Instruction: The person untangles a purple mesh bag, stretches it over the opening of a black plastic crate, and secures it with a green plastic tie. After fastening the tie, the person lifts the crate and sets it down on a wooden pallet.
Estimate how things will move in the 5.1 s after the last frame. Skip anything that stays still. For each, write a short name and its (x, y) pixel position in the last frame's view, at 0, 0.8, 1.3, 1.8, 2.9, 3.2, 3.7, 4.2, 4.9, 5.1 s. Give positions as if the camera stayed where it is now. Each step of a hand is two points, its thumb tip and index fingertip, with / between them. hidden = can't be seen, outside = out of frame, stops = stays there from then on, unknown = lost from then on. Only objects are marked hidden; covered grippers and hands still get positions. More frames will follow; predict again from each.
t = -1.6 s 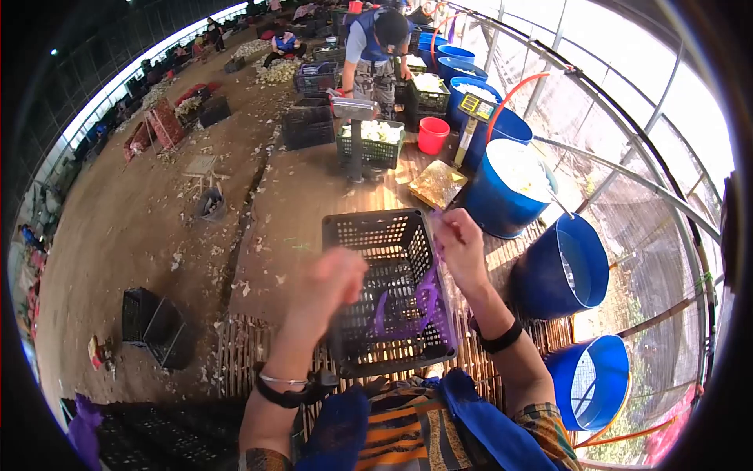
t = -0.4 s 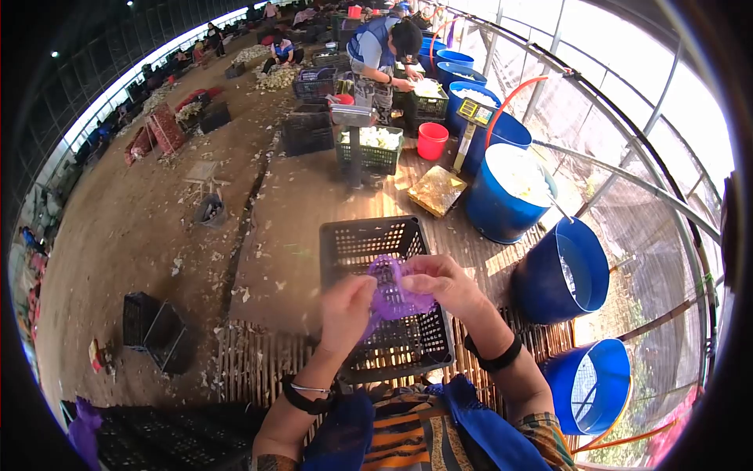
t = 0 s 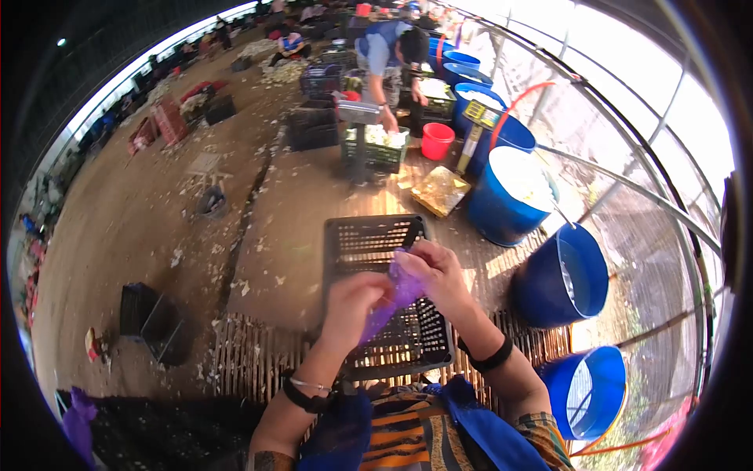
purple mesh bag: (395, 294) (364, 293) (393, 314) (375, 293) (378, 267) (382, 260) (370, 282) (371, 286) (373, 292) (370, 294)
black plastic crate: (386, 297) (386, 297) (386, 297) (386, 297) (386, 297) (386, 297) (386, 297) (386, 297) (376, 287) (374, 287)
left hand: (383, 283)/(387, 287) (268, 266)/(277, 270) (286, 312)/(287, 321) (225, 263)/(233, 258) (303, 283)/(306, 284) (291, 271)/(292, 268) (296, 293)/(309, 296) unknown
right hand: (404, 255)/(406, 268) (429, 281)/(427, 270) (532, 226)/(531, 235) (515, 228)/(518, 233) (454, 267)/(452, 269) (465, 257)/(460, 258) (473, 270)/(469, 277) unknown

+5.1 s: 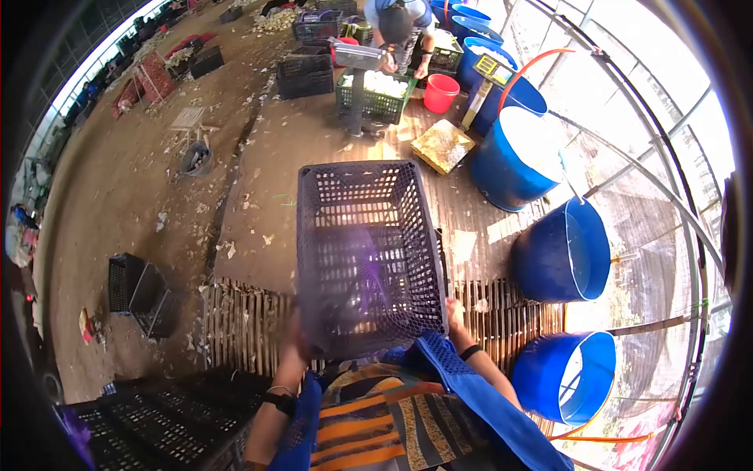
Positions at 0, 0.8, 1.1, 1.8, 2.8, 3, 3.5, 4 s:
purple mesh bag: (367, 265) (335, 275) (316, 263) (377, 222) (379, 232) (370, 221) (336, 281) (352, 391)
black plastic crate: (371, 257) (370, 261) (354, 265) (370, 241) (371, 238) (364, 238) (358, 266) (338, 348)
left hand: (292, 324)/(303, 330) (315, 326)/(317, 336) (300, 319)/(297, 308) (304, 311)/(299, 308) (307, 306)/(300, 297) (307, 307)/(300, 296) (340, 324)/(333, 309) (397, 390)/(370, 380)
right hand: (439, 295)/(438, 303) (434, 258)/(442, 243) (429, 276)/(435, 266) (425, 162)/(428, 175) (394, 195)/(397, 196) (430, 181)/(426, 187) (436, 250)/(429, 234) (381, 261)/(356, 241)

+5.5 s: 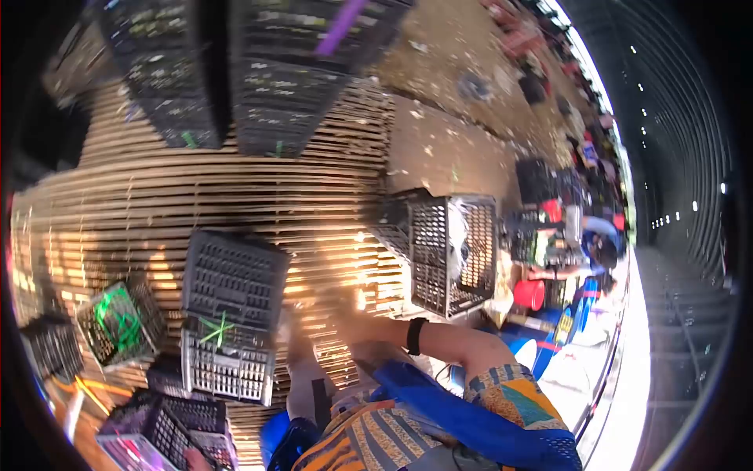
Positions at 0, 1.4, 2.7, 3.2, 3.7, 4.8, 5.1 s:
purple mesh bag: (147, 438) (162, 468) stops
black plastic crate: (153, 436) (165, 459) stops
black plastic crate: (235, 280) (235, 280) (255, 265) (279, 224) (282, 226) (322, 242) (302, 262)
dark grey plastic crate: (228, 359) (228, 359) (224, 346) (220, 292) (219, 301) (252, 298) (233, 332)
green plastic tie: (216, 330) (224, 324) (183, 351) (141, 291) (211, 305) (254, 261) (262, 274)
left hand: (185, 452)/(173, 459) (223, 343)/(224, 343) (228, 407)/(229, 406) (172, 329)/(166, 323) (255, 341)/(256, 343) (279, 317)/(277, 311) (246, 360)/(244, 354)
right hand: (340, 325)/(327, 319) (303, 313)/(298, 309) (297, 249)/(300, 244) (330, 187)/(338, 172) (331, 250)/(331, 243) (304, 188)/(309, 177) (287, 216)/(301, 211)

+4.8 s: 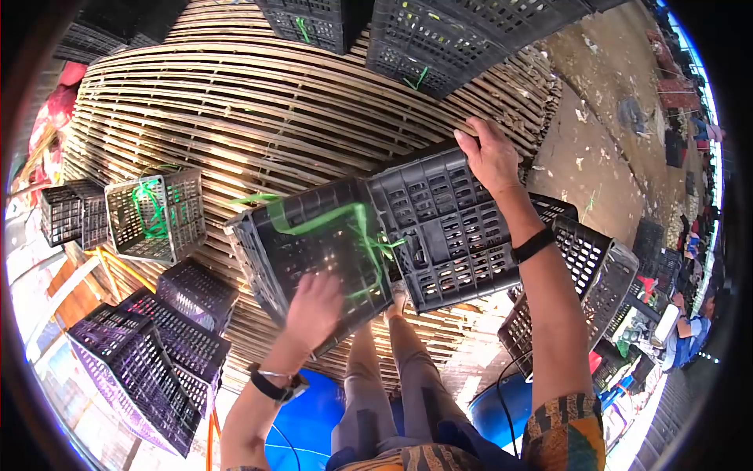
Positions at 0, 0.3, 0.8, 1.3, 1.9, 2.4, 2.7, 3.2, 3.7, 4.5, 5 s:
black plastic crate: (447, 226) (406, 246) (361, 267) (365, 268) (358, 264) (371, 263) (377, 259) (382, 257) (396, 250) (482, 230) (491, 228)
dark grey plastic crate: (312, 261) (267, 290) (252, 292) (252, 292) (252, 292) (252, 292) (252, 292) (252, 292) (252, 292) (229, 299) (206, 301)
green plastic tie: (335, 217) (339, 241) (258, 272) (275, 255) (232, 253) (288, 253) (293, 250) (290, 246) (287, 288) (228, 237) hidden
left hand: (338, 311)/(338, 302) (266, 339)/(267, 330) (253, 306)/(253, 298) (296, 293)/(297, 294) (219, 297)/(228, 300) (266, 295)/(267, 282) (265, 300)/(266, 295) (271, 291)/(268, 290) (273, 350)/(268, 367) (197, 307)/(202, 307) (46, 318)/(46, 304)
right hand: (458, 137)/(471, 124) (418, 169)/(442, 171) (362, 195)/(390, 193) (365, 194)/(389, 191) (365, 188)/(389, 187) (366, 187)/(389, 188) (367, 188)/(389, 187) (368, 188)/(388, 187) (375, 183)/(394, 180) (516, 155)/(521, 155) (530, 180)/(537, 175)

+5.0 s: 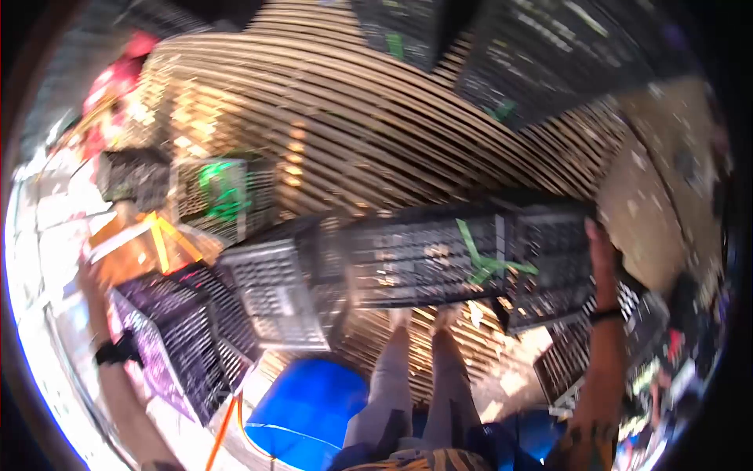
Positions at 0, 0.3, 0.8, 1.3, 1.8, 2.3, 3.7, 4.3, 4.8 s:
black plastic crate: (547, 261) (514, 271) hidden hidden (608, 424) (632, 425) (662, 398) stops
left hand: (92, 271)/(94, 258) (176, 292)/(152, 265) outside/(616, 435) (630, 466)/(636, 460) (597, 403)/(600, 399) (625, 410)/(625, 407) unknown
right hand: (587, 223)/(594, 219) (560, 245)/(564, 257) unknown

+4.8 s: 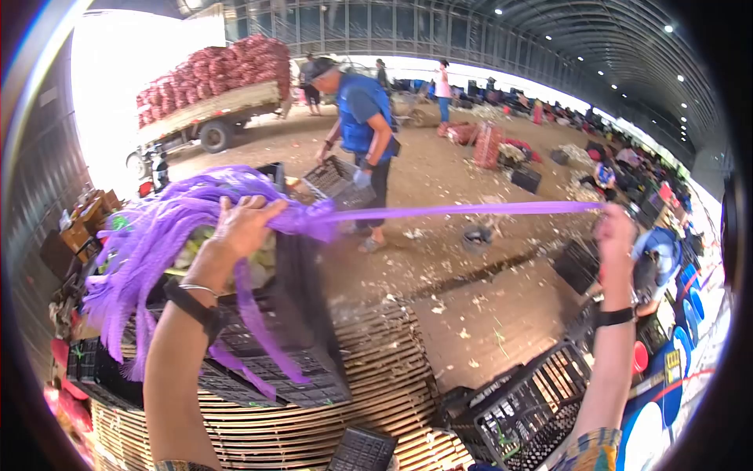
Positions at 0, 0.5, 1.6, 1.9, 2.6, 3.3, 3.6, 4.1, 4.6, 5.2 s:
purple mesh bag: (459, 210) (605, 343) (616, 387) (617, 375) (586, 399) (600, 361) (600, 374) (606, 389) (601, 384) (591, 381)
left hand: (266, 230)/(282, 204) (534, 350)/(545, 368) (566, 419)/(575, 417) (621, 370)/(604, 386) (619, 363)/(612, 378) (580, 312)/(580, 317) (567, 296)/(564, 315) (561, 361)/(566, 355) (614, 370)/(622, 350) (571, 354)/(572, 352)
right hand: (609, 209)/(608, 210) (569, 383)/(572, 372) (652, 359)/(644, 359) (619, 375)/(620, 367) (602, 386)/(599, 386) (661, 360)/(661, 368) (663, 367)/(662, 373) (670, 379)/(668, 383) (625, 352)/(628, 352) (633, 397)/(631, 399)

